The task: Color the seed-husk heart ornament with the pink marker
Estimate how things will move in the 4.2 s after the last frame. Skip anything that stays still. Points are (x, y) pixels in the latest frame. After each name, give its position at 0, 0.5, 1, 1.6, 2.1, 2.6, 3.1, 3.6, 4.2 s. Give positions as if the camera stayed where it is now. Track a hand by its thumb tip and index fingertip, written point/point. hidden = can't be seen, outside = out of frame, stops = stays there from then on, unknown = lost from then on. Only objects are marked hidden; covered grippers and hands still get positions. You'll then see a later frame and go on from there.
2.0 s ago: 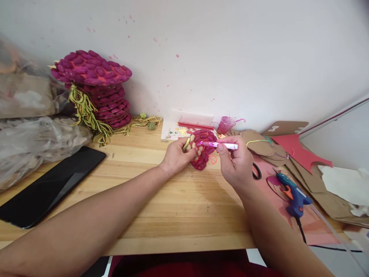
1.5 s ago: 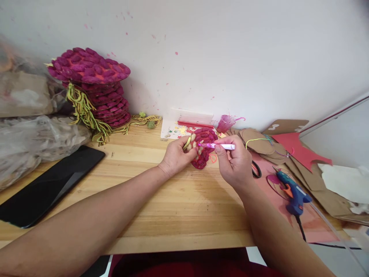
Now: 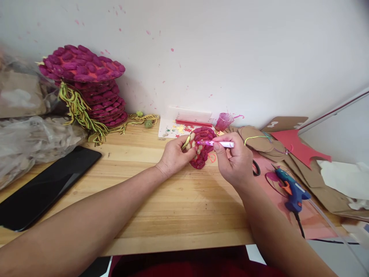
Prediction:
pink and white marker: (215, 143) (219, 142) (217, 143) (222, 139) stops
right hand: (215, 144)/(215, 143) (218, 143)/(218, 141) (219, 142)/(218, 141) (224, 138)/(223, 138) (222, 140)/(221, 139) stops

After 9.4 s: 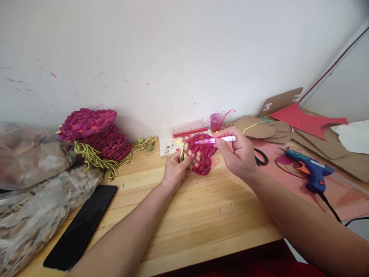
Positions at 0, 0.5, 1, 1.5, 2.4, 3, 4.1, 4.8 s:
magenta seed-husk heart ornament: (199, 153) (191, 144) (189, 139) (179, 136) (181, 136) (180, 135) (191, 129) (187, 132)
pink and white marker: (215, 140) (223, 131) (218, 132) (211, 142) (199, 155) (200, 153) (213, 139) (209, 141)
left hand: (197, 154)/(192, 158) (190, 149)/(185, 152) (191, 149)/(185, 151) (188, 146)/(181, 148) (191, 148)/(190, 150) (192, 148)/(190, 155) (194, 152)/(190, 140) (195, 152)/(191, 148)
right hand: (217, 140)/(216, 138) (230, 125)/(227, 131) (226, 125)/(228, 130) (216, 133)/(217, 138) (204, 144)/(205, 148) (206, 143)/(205, 147) (215, 132)/(217, 133) (213, 136)/(214, 136)

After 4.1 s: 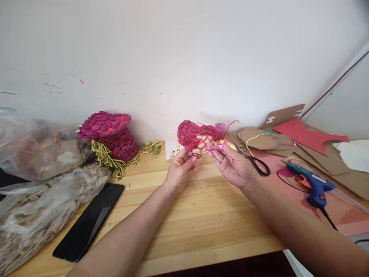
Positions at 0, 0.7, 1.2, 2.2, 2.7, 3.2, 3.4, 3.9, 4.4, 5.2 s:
magenta seed-husk heart ornament: (198, 137) (194, 139) (190, 141) (187, 142) (191, 141) (191, 142) (191, 142) (195, 144) (202, 147) (202, 148)
pink and white marker: (218, 147) (214, 148) (211, 152) (238, 118) (225, 124) (226, 124) (226, 121) (225, 133) (215, 147) (216, 146)
left hand: (200, 158)/(196, 147) (201, 158)/(196, 155) (197, 153)/(195, 158) (192, 152)/(191, 156) (194, 152)/(192, 158) (194, 152)/(193, 159) (194, 151)/(192, 159) (197, 154)/(195, 163) (200, 158)/(196, 168) (200, 158)/(197, 166)
right hand: (220, 141)/(222, 142) (218, 145)/(219, 144) (214, 147)/(215, 147) (237, 115)/(237, 119) (222, 125)/(224, 125) (222, 125)/(224, 128) (223, 123)/(224, 126) (231, 127)/(227, 131) (217, 145)/(214, 145) (217, 144)/(215, 145)

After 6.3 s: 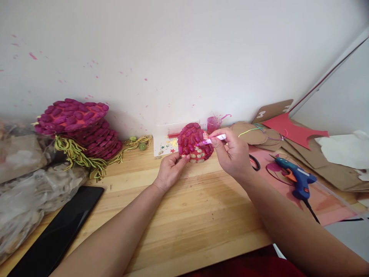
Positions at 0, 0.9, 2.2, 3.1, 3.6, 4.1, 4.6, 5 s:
pink and white marker: (211, 140) (211, 141) (209, 143) (211, 142) (213, 140) (213, 141) (217, 140) (220, 139)
right hand: (212, 139)/(210, 139) (211, 140)/(209, 141) (210, 142)/(207, 143) (210, 141)/(208, 141) (213, 139)/(212, 140) (214, 139)/(212, 140) (218, 136)/(216, 139) (221, 135)/(218, 138)

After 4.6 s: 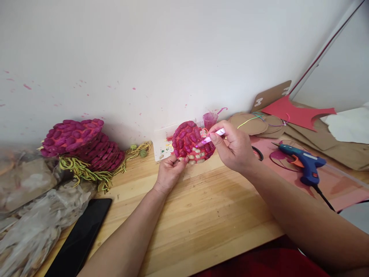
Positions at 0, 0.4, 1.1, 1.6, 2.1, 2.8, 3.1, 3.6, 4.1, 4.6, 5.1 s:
pink and white marker: (210, 138) (212, 137) (212, 138) (206, 143) (203, 147) (202, 144) stops
right hand: (210, 134)/(209, 137) (212, 132)/(211, 136) (212, 134)/(211, 136) (204, 141)/(203, 144) (201, 147)/(200, 149) (202, 143)/(202, 146) stops

